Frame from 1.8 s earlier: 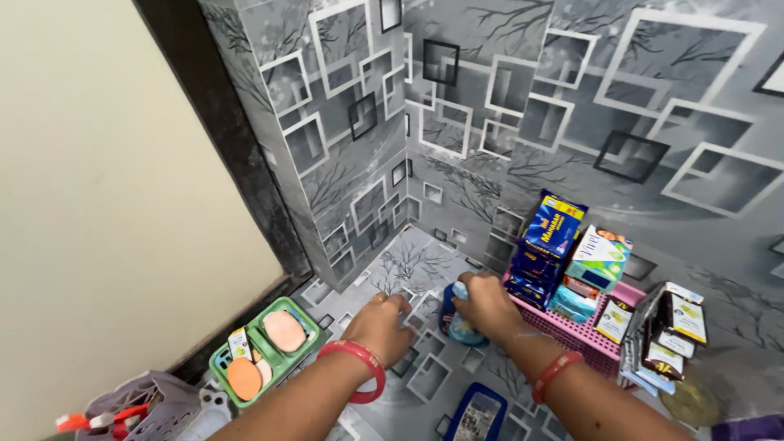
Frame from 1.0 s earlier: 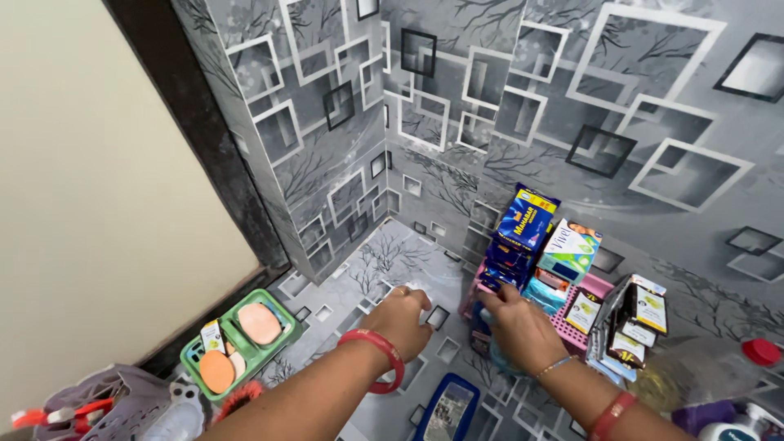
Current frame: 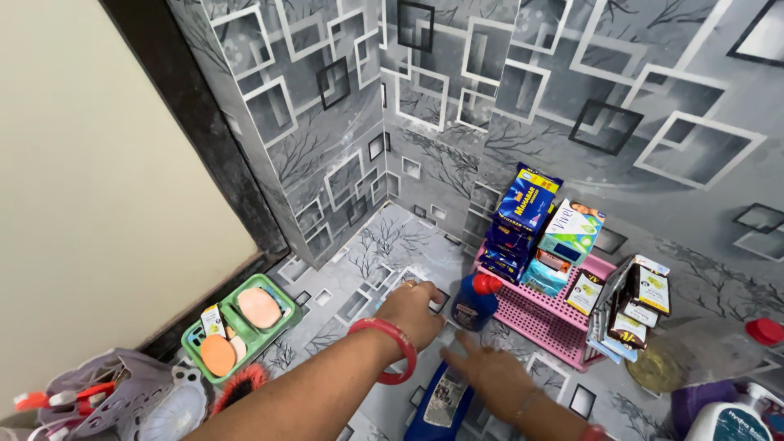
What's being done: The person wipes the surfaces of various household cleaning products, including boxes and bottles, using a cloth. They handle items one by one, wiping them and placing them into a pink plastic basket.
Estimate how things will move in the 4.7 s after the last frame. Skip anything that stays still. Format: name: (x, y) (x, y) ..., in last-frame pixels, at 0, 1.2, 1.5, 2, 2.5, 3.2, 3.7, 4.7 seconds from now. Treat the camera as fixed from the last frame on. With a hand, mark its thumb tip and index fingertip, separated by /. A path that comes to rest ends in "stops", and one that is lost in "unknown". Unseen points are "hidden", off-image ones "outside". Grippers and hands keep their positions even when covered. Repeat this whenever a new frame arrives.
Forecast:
blue patterned cloth: hidden (568, 246) (472, 211) (528, 158) (525, 206) (582, 276) (570, 336) (564, 307)
blue cleaner bottle with red cap: (442, 402) (471, 244) (473, 210) (496, 233) (483, 220) (522, 273) (530, 323) (515, 327)
left hand: (442, 319)/(438, 299) (473, 251)/(463, 238) (458, 210)/(461, 213) (480, 212)/(487, 217) (451, 199)/(482, 211) (527, 297)/(507, 253) (483, 306)/(475, 271) (466, 299)/(457, 270)
right hand: (474, 382)/(442, 356) (582, 199)/(584, 203) (476, 249)/(473, 217) (520, 181)/(531, 140) (523, 238)/(531, 201) (552, 233)/(547, 207) (538, 314)/(551, 288) (550, 324)/(557, 288)

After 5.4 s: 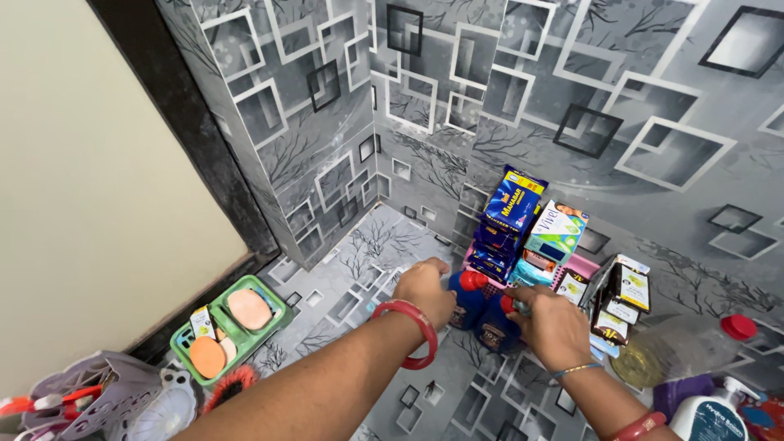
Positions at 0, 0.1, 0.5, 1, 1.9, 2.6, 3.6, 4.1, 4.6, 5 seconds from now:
blue patterned cloth: (522, 304) (521, 305) (526, 311) (535, 303) outside (774, 379) outside outside outside outside
white pump bottle with green label: (710, 418) (710, 418) (710, 418) (710, 418) (710, 418) (749, 424) outside outside outside outside
left hand: (451, 295)/(442, 268) (453, 295)/(444, 268) (453, 297)/(444, 269) (462, 291)/(458, 267) outside outside/(705, 401) outside outside outside outside
right hand: (512, 317)/(508, 295) (509, 316)/(508, 294) (512, 323)/(512, 300) (519, 320)/(522, 285) outside (775, 398)/(783, 363) outside outside outside outside

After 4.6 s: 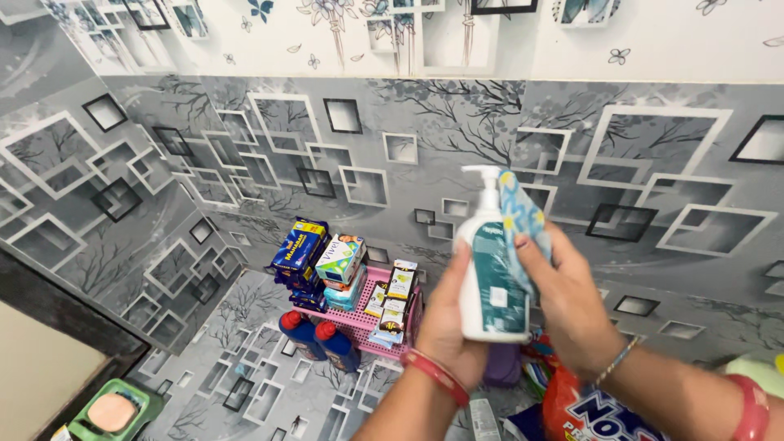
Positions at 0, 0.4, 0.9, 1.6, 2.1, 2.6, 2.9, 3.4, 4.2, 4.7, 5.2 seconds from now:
blue patterned cloth: (524, 227) (519, 270) (533, 253) (495, 260) (452, 274) (374, 332) (373, 359) (378, 346) (385, 326) (421, 333) (425, 334)
white pump bottle with green label: (494, 272) (463, 237) (464, 248) (455, 255) (408, 303) (365, 357) (365, 373) (367, 371) (380, 369) (377, 367) (373, 365)
left hand: (454, 241)/(495, 236) (436, 222)/(457, 212) (495, 273)/(428, 227) (485, 277)/(426, 255) (402, 319)/(411, 282) (352, 369)/(345, 336) (347, 370)/(337, 351) (352, 373)/(347, 362) (366, 380)/(354, 360) (376, 380)/(354, 354) (378, 376)/(349, 362)
right hand: (522, 242)/(509, 232) (504, 270)/(485, 257) (535, 252)/(523, 244) (534, 287)/(508, 272) (427, 274)/(413, 227) (357, 329)/(366, 315) (361, 357)/(365, 340) (356, 365)/(363, 348) (379, 338)/(379, 331) (413, 342)/(412, 333) (420, 340)/(418, 328)

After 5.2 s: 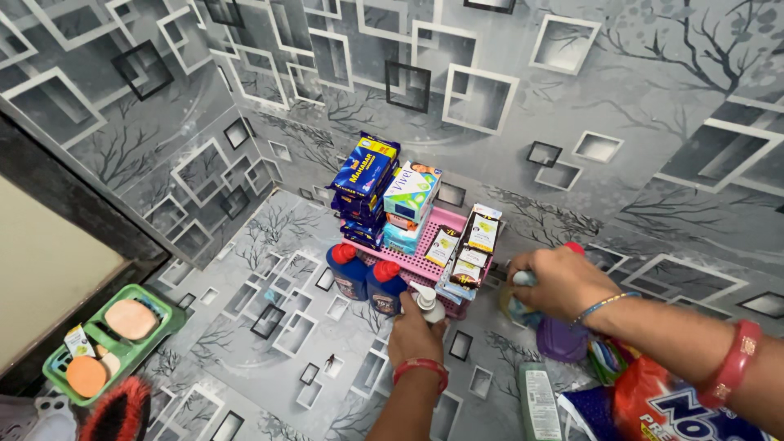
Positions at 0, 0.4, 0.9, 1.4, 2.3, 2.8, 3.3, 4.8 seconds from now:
blue patterned cloth: (523, 289) (539, 282) (607, 233) (731, 240) (718, 314) (712, 352) (629, 335) (358, 307)
orange and blue No-1 detergent packet: (668, 402) (668, 402) (668, 402) (668, 402) (686, 435) (695, 413) (604, 386) (345, 355)
left hand: (444, 323)/(412, 303) (455, 328)/(421, 316) (562, 214)/(642, 239) (632, 238)/(630, 230) (691, 347)/(686, 329) (677, 381)/(665, 346) (590, 372)/(578, 344) (343, 383)/(269, 352)
right hand: (517, 296)/(512, 281) (526, 280)/(526, 265) (629, 261)/(609, 222) (727, 245)/(737, 214) (753, 404)/(714, 363) (728, 401)/(689, 366) (656, 385)/(625, 361) (350, 329)/(367, 292)

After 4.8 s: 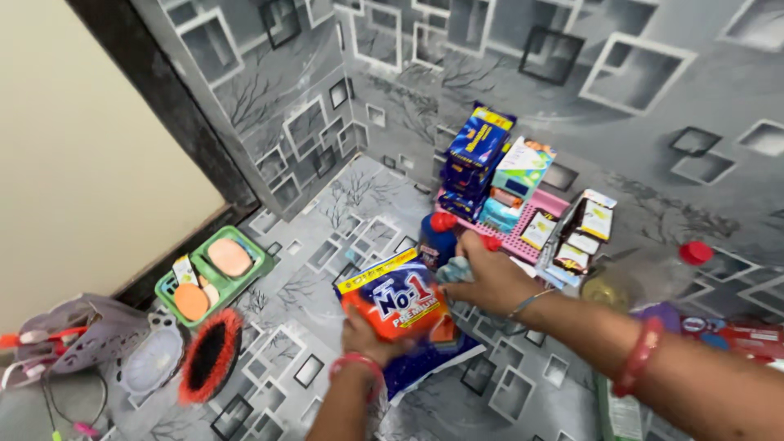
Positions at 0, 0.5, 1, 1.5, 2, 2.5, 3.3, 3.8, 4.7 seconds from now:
blue patterned cloth: (454, 272) (381, 302) (376, 303) (398, 271) (408, 297) (438, 314) (334, 280) (328, 273) (381, 282)
orange and blue No-1 detergent packet: (407, 318) (401, 307) (398, 309) (388, 319) (394, 317) (399, 317) (366, 269) (370, 264) (363, 272)
left hand: (412, 345)/(341, 304) (404, 338)/(359, 303) (405, 352)/(384, 306) (416, 355)/(361, 301) (418, 355)/(362, 301) (419, 353)/(361, 299) (366, 339)/(322, 287) (363, 339)/(330, 291) (357, 339)/(323, 283)
right hand: (445, 293)/(464, 259) (390, 334)/(381, 310) (384, 324)/(382, 303) (391, 291)/(394, 276) (416, 320)/(410, 299) (437, 337)/(438, 306) (339, 317)/(331, 291) (340, 306)/(335, 276) (363, 298)/(382, 268)

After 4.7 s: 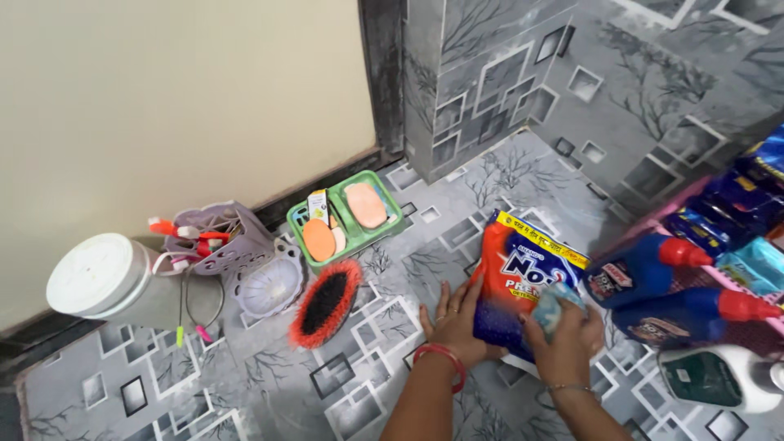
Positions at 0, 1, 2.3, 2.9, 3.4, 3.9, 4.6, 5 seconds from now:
blue patterned cloth: (555, 306) outside hidden hidden hidden hidden hidden hidden
orange and blue No-1 detergent packet: (527, 284) outside outside hidden hidden hidden hidden hidden
left hand: (504, 359)/(474, 280) outside outside unknown
right hand: (524, 316)/(560, 291) outside unknown

